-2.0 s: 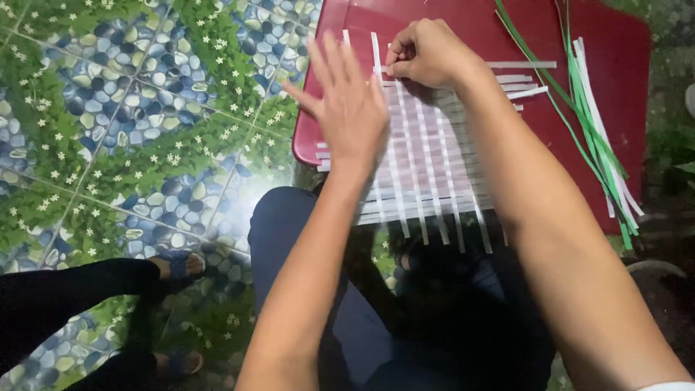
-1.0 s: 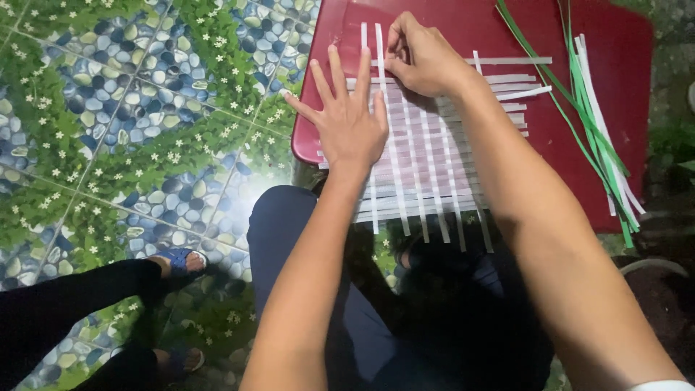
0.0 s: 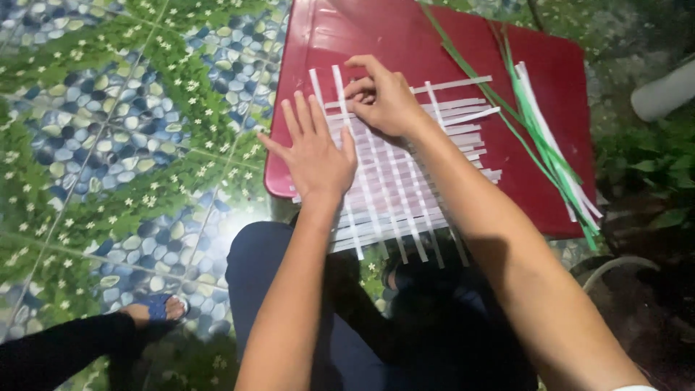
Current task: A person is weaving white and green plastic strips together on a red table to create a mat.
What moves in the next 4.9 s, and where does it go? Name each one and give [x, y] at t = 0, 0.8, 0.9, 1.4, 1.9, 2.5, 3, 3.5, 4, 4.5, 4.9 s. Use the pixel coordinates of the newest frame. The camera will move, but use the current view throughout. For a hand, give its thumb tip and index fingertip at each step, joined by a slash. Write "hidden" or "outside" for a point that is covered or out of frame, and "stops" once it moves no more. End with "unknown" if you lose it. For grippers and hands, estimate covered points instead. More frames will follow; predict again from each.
left hand: [345, 126]/[311, 94] [345, 128]/[317, 94] [346, 128]/[316, 94] [346, 129]/[312, 96] [347, 126]/[301, 93] [348, 128]/[318, 94] [346, 130]/[315, 97] [346, 131]/[316, 98] [339, 131]/[324, 109] [341, 133]/[334, 108] [341, 134]/[332, 110]
right hand: [351, 106]/[344, 68] [354, 102]/[362, 86] [353, 103]/[360, 87] [357, 109]/[357, 85] [354, 108]/[353, 88] [371, 102]/[362, 96] [386, 103]/[374, 83] [387, 116]/[366, 90] [391, 119]/[369, 98] [382, 120]/[363, 99] [382, 118]/[362, 103]

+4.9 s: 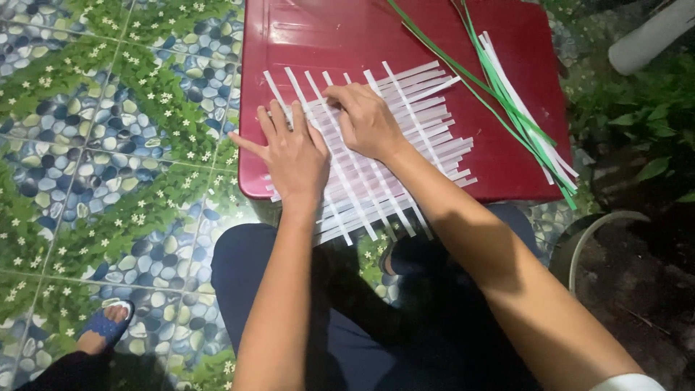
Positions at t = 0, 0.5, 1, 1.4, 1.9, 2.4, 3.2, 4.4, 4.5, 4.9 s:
left hand: [307, 128]/[295, 105] [317, 125]/[305, 101] [320, 119]/[313, 99] [337, 123]/[309, 90] [369, 123]/[339, 89] [362, 122]/[336, 88] [365, 125]/[344, 95] stops
right hand: [347, 107]/[324, 94] [391, 120]/[391, 90] [393, 123]/[405, 95] [394, 119]/[407, 92] [392, 112]/[388, 81] [395, 116]/[394, 79] [462, 123]/[460, 107] [403, 117]/[401, 109] [404, 117]/[403, 102] [425, 121]/[423, 112]

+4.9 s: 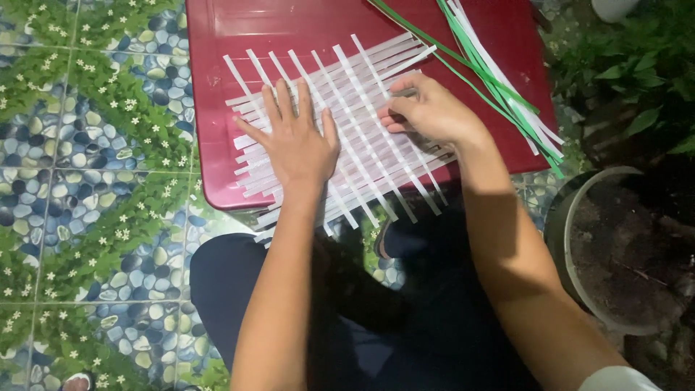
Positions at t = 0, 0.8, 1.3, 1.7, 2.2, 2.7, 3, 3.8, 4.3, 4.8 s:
right hand: [389, 103]/[388, 92] [383, 78]/[383, 61] [383, 70]/[384, 55] [404, 75]/[395, 73] [413, 94]/[411, 91] [401, 106]/[399, 107] [404, 102]/[401, 104] [339, 118]/[353, 72] [347, 115]/[367, 67] [342, 105]/[349, 53]

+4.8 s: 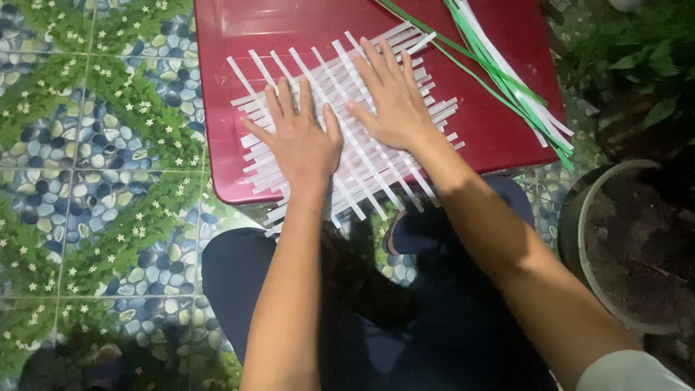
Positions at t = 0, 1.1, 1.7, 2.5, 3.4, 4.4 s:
left hand: [327, 106]/[301, 77] [326, 107]/[303, 77] [325, 107]/[302, 77] [326, 106]/[303, 78] [284, 126]/[243, 100] [266, 123]/[249, 92]
right hand: [346, 102]/[352, 50] [344, 92]/[339, 54] [343, 92]/[338, 55] [341, 92]/[343, 52] [334, 91]/[335, 50] [338, 88]/[341, 48]

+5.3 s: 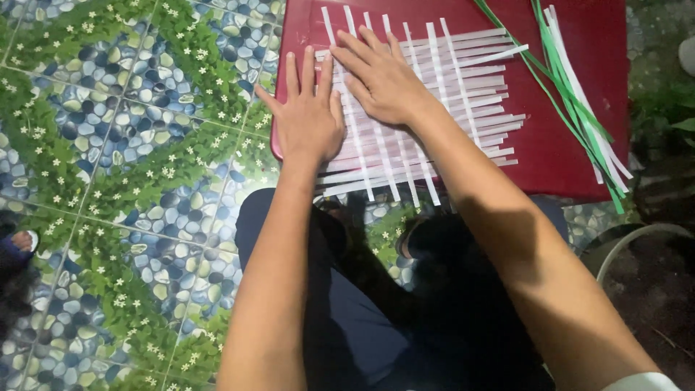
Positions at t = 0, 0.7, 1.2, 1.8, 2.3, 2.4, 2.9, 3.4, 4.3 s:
left hand: [337, 93]/[329, 55] [338, 90]/[328, 53] [341, 91]/[331, 55] [339, 96]/[332, 62] [341, 95]/[333, 58] [339, 97]/[331, 62] [337, 95]/[323, 56] [433, 112]/[432, 67] [429, 114]/[425, 76]
right hand: [347, 77]/[332, 47] [342, 79]/[330, 44] [344, 78]/[344, 36] [351, 80]/[352, 30] [571, 97]/[599, 69] [563, 99]/[591, 71] [560, 100]/[574, 86] [465, 121]/[462, 98] [475, 214]/[467, 236]

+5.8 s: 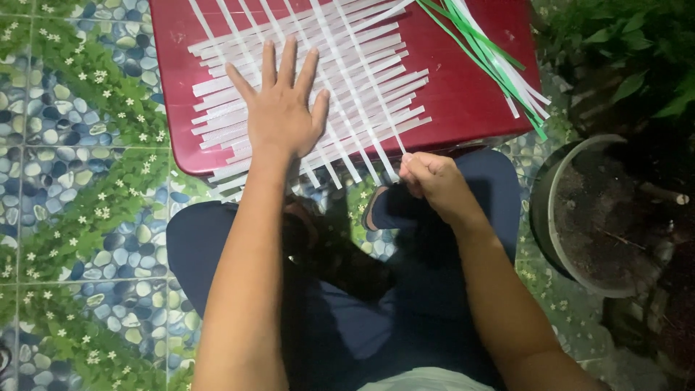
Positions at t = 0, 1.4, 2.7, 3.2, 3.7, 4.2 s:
right hand: [406, 160]/[412, 184] [379, 55]/[375, 48] [392, 76]/[392, 78] [395, 78]/[397, 79] [396, 82]/[399, 86] [401, 80]/[403, 82]

